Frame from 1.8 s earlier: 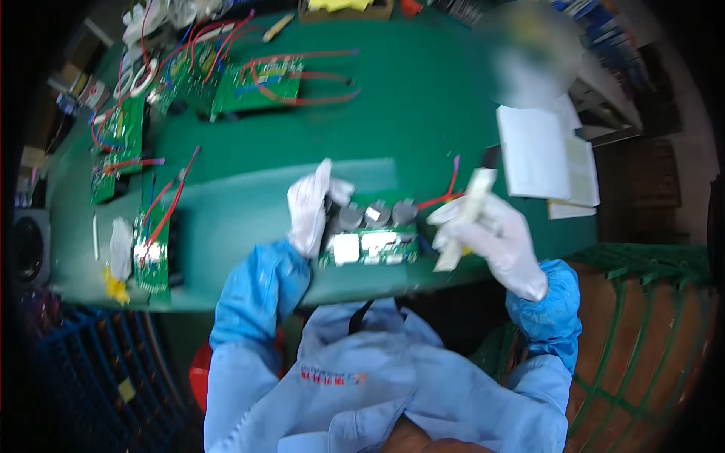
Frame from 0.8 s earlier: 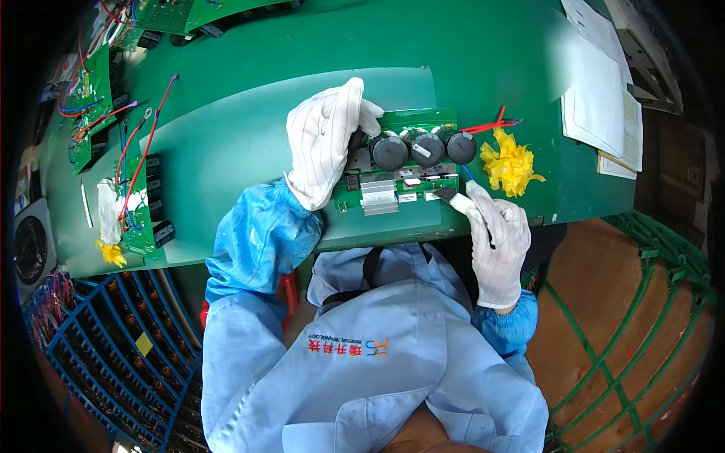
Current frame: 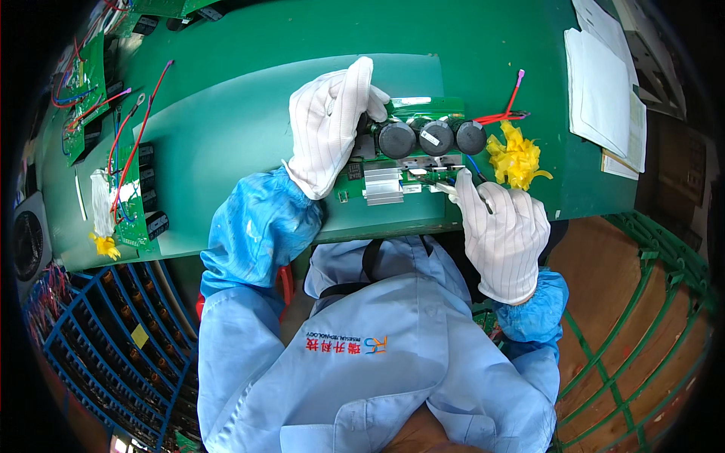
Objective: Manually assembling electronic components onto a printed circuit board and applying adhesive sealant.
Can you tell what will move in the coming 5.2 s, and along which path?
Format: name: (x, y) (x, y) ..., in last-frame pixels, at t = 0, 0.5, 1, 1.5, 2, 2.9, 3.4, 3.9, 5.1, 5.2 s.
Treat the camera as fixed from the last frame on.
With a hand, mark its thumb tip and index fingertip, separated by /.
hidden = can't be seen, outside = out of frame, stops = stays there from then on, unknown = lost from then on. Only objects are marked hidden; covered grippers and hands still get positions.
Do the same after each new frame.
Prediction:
small white-handled brush: (460, 195) (454, 194) (453, 194) (476, 192) (464, 203) (474, 202) (487, 193) (494, 187) (472, 184) (467, 183)
left hand: (365, 71)/(375, 102) (369, 75)/(382, 95) (370, 75)/(377, 100) (358, 83)/(374, 98) (354, 100)/(382, 87) (364, 106)/(382, 72) (358, 64)/(361, 99) (346, 66)/(355, 60) stops
right hand: (472, 200)/(469, 176) (470, 198)/(466, 179) (468, 203)/(466, 180) (487, 201)/(483, 173) (484, 211)/(475, 184) (492, 208)/(489, 185) (500, 200)/(498, 172) (509, 198)/(507, 170) (492, 195)/(476, 163) (489, 194)/(473, 163)

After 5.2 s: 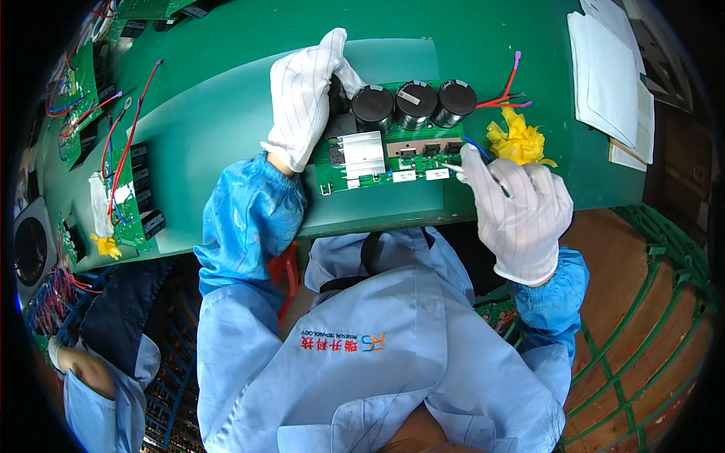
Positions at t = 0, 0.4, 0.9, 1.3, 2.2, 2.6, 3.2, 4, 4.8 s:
green circuit board with capacitors and wires: (391, 135) (389, 137) (387, 134) (387, 134) (388, 135) (391, 134) (394, 133) (387, 126) (418, 128)
small white-handled brush: (464, 173) (452, 181) (497, 171) (497, 170) (488, 171) (438, 205) (434, 211) (386, 199) (519, 218)
left hand: (332, 55)/(344, 43) (333, 55)/(347, 42) (329, 72)/(339, 38) (329, 77)/(338, 41) (334, 73)/(342, 46) (334, 73)/(347, 31) (332, 71)/(343, 30) (306, 32)/(327, 37) (383, 196)/(369, 168)
right hand: (490, 185)/(471, 152) (477, 186)/(465, 158) (512, 180)/(508, 151) (510, 178)/(506, 149) (498, 180)/(496, 150) (449, 212)/(446, 183) (435, 213)/(434, 189) (379, 208)/(383, 186) (503, 213)/(517, 201)

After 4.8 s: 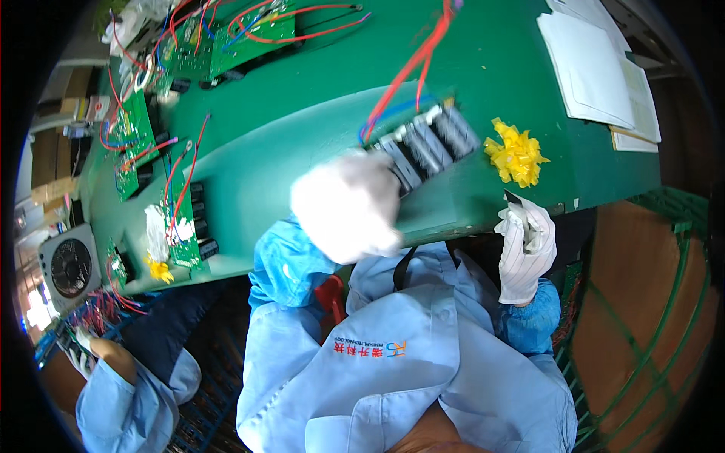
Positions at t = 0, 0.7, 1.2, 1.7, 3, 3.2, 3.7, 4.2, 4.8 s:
green circuit board with capacitors and wires: (408, 153) (361, 149) (335, 135) (431, 211) (508, 219) (453, 197) (413, 177) (406, 173) (407, 175)
small white-handled brush: (522, 217) (514, 208) (514, 205) (519, 190) (583, 236) (544, 188) (509, 169) stops
left hand: (389, 210)/(377, 190) (345, 188)/(342, 188) (279, 133)/(278, 115) (372, 180)/(384, 175) (443, 237)/(460, 237) (352, 166)/(381, 149) (329, 157)/(335, 133) (321, 149)/(340, 132) (320, 149)/(336, 133)
right hand: (507, 217)/(517, 203) (504, 210)/(514, 196) (499, 203)/(513, 185) (497, 207)/(491, 169) (582, 199)/(568, 180) (527, 187)/(514, 154) (469, 199)/(480, 148) (457, 194)/(469, 147) (464, 205)/(478, 143)

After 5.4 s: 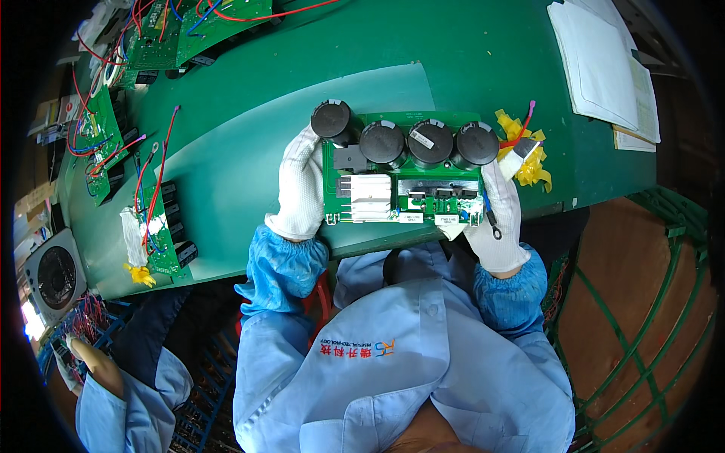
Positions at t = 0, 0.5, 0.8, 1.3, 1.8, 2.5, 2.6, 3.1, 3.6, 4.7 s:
left hand: (307, 136)/(325, 117) (309, 130)/(325, 112) (311, 131)/(326, 111) (313, 128)/(330, 110) (315, 129)/(331, 106) (312, 131)/(329, 109) (308, 134)/(326, 111) (309, 143)/(308, 119) (299, 143)/(307, 118) (290, 136)/(334, 107)
right hand: (463, 201)/(483, 141) (463, 201)/(482, 138) (464, 201)/(481, 137) (457, 194)/(473, 137) (465, 176)/(466, 137) (463, 197)/(475, 139) (461, 200)/(475, 144) (463, 203)/(468, 164) (460, 204)/(470, 165) (457, 194)/(470, 158)

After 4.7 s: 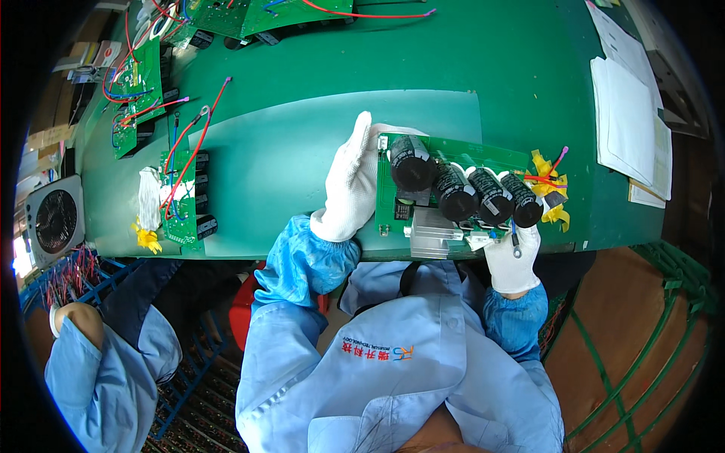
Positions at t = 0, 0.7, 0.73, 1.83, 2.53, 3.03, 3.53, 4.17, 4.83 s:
green circuit board with capacitors and wires: (451, 195) (448, 194) (448, 194) (446, 200) (443, 200) (468, 206) (444, 228) (428, 215) (426, 209)
small white-handled brush: (540, 208) (533, 215) (533, 216) (487, 164) (538, 174) (536, 193) (534, 213) (492, 229) (493, 221)
left hand: (354, 133)/(398, 117) (359, 122)/(409, 133) (361, 122)/(408, 132) (398, 137)/(409, 139) (398, 139)/(411, 138) (406, 180)/(434, 184) (372, 167)/(393, 160) (365, 150)/(392, 159) (186, 192)/(159, 183)
right hand: (483, 220)/(501, 189) (485, 226)/(505, 187) (488, 228)/(505, 188) (494, 166)/(482, 147) (524, 183)/(529, 162) (520, 207)/(510, 185) (499, 230)/(510, 196) (467, 234)/(483, 197) (470, 229)/(482, 190)

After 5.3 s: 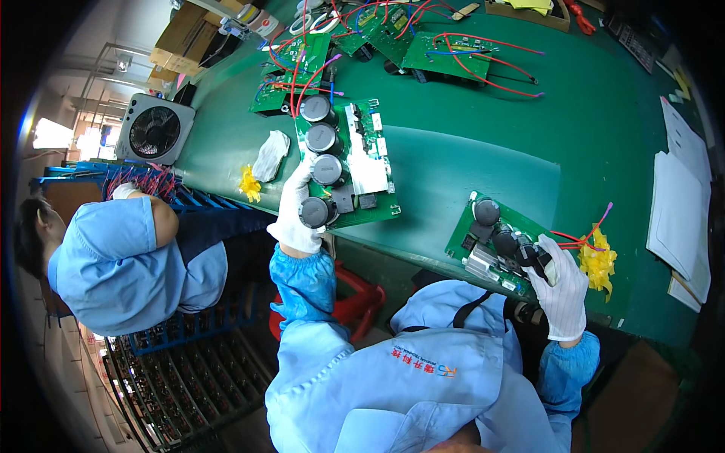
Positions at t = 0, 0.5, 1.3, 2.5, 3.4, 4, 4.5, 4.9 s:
green circuit board with capacitors and wires: (500, 246) (500, 246) (501, 243) (491, 258) (488, 251) (477, 230) (487, 229) (487, 226)
small white-handled brush: (549, 270) (549, 268) (549, 266) hidden (561, 287) (562, 283) (553, 288) (552, 286)
green circuit board with capacitors and wires: (347, 162) (373, 173) (367, 170) (339, 167) stops
left hand: (308, 162)/(322, 146) (328, 159)/(344, 142) (326, 158)/(343, 147) (418, 187)/(419, 173) (441, 204)/(460, 204) (422, 188)/(435, 183) (420, 187)/(429, 169) (420, 182)/(431, 169)
right hand: (529, 270)/(545, 240) (530, 271)/(546, 239) (530, 267)/(546, 237) (509, 293)/(534, 250) (539, 280)/(558, 261) (560, 269)/(559, 254) (547, 280)/(551, 261) (544, 286)/(546, 268)

